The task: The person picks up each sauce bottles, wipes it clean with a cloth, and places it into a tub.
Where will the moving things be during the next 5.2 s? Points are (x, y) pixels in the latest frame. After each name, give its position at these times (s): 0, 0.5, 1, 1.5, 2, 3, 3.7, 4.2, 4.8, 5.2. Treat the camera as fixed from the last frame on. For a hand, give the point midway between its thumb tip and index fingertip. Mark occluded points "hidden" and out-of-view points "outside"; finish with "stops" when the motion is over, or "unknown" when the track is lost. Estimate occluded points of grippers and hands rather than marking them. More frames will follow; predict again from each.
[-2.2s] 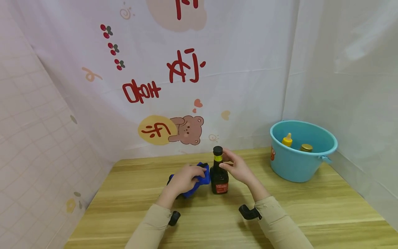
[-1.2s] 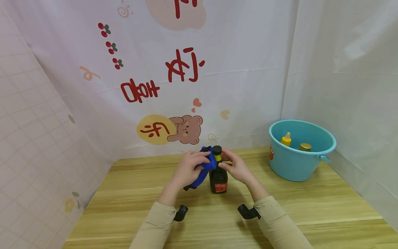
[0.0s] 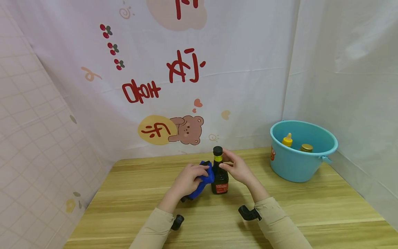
blue cloth: (200, 182) (198, 186) (194, 189) (193, 190) (191, 189) (192, 181) (202, 167) (204, 174) (199, 182) (198, 185)
left hand: (206, 179) (204, 183) (204, 187) (205, 189) (200, 186) (197, 177) (207, 163) (210, 170) (206, 179) (204, 182)

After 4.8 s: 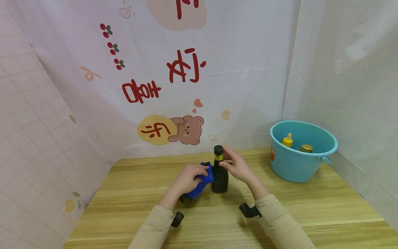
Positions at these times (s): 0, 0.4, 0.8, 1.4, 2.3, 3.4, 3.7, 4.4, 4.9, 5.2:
blue cloth: (200, 182) (198, 185) (193, 189) (194, 182) (204, 170) (201, 182) (198, 184) (194, 190) stops
left hand: (206, 179) (204, 182) (205, 187) (202, 179) (210, 165) (207, 178) (205, 181) (205, 187) stops

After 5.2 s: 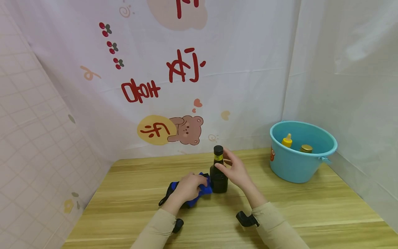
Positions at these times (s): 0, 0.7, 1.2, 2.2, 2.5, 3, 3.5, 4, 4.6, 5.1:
blue cloth: (192, 191) (193, 184) (192, 181) (204, 170) (204, 175) (201, 179) (198, 184) (194, 189) (193, 190) (198, 171)
left hand: (204, 188) (200, 180) (199, 176) (210, 165) (210, 170) (208, 176) (204, 181) (205, 186) (204, 187) (204, 167)

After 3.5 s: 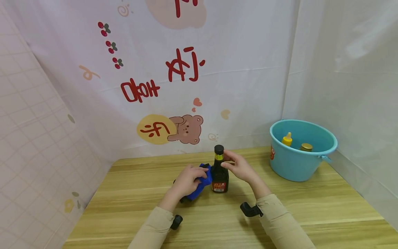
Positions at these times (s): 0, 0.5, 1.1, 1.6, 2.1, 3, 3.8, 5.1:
blue cloth: (198, 183) (194, 188) (193, 189) (198, 171) (204, 174) (200, 183) (195, 187) (193, 188)
left hand: (204, 180) (205, 185) (204, 186) (204, 166) (209, 170) (206, 180) (205, 185) (203, 185)

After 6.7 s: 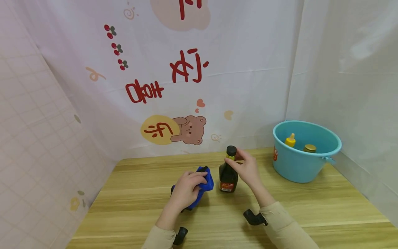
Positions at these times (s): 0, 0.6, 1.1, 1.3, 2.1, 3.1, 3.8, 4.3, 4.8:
dark soy sauce bottle: (229, 174) (255, 149) (289, 125) (305, 116) (321, 115) (313, 129) (313, 137) (309, 141) (305, 143)
blue cloth: (197, 188) (201, 188) (192, 187) (184, 187) (171, 187) stops
left hand: (205, 186) (211, 186) (202, 185) (193, 185) (180, 184) (182, 185) stops
right hand: (228, 157) (258, 130) (297, 99) (315, 89) (330, 87) (321, 107) (322, 120) (319, 125) (314, 131)

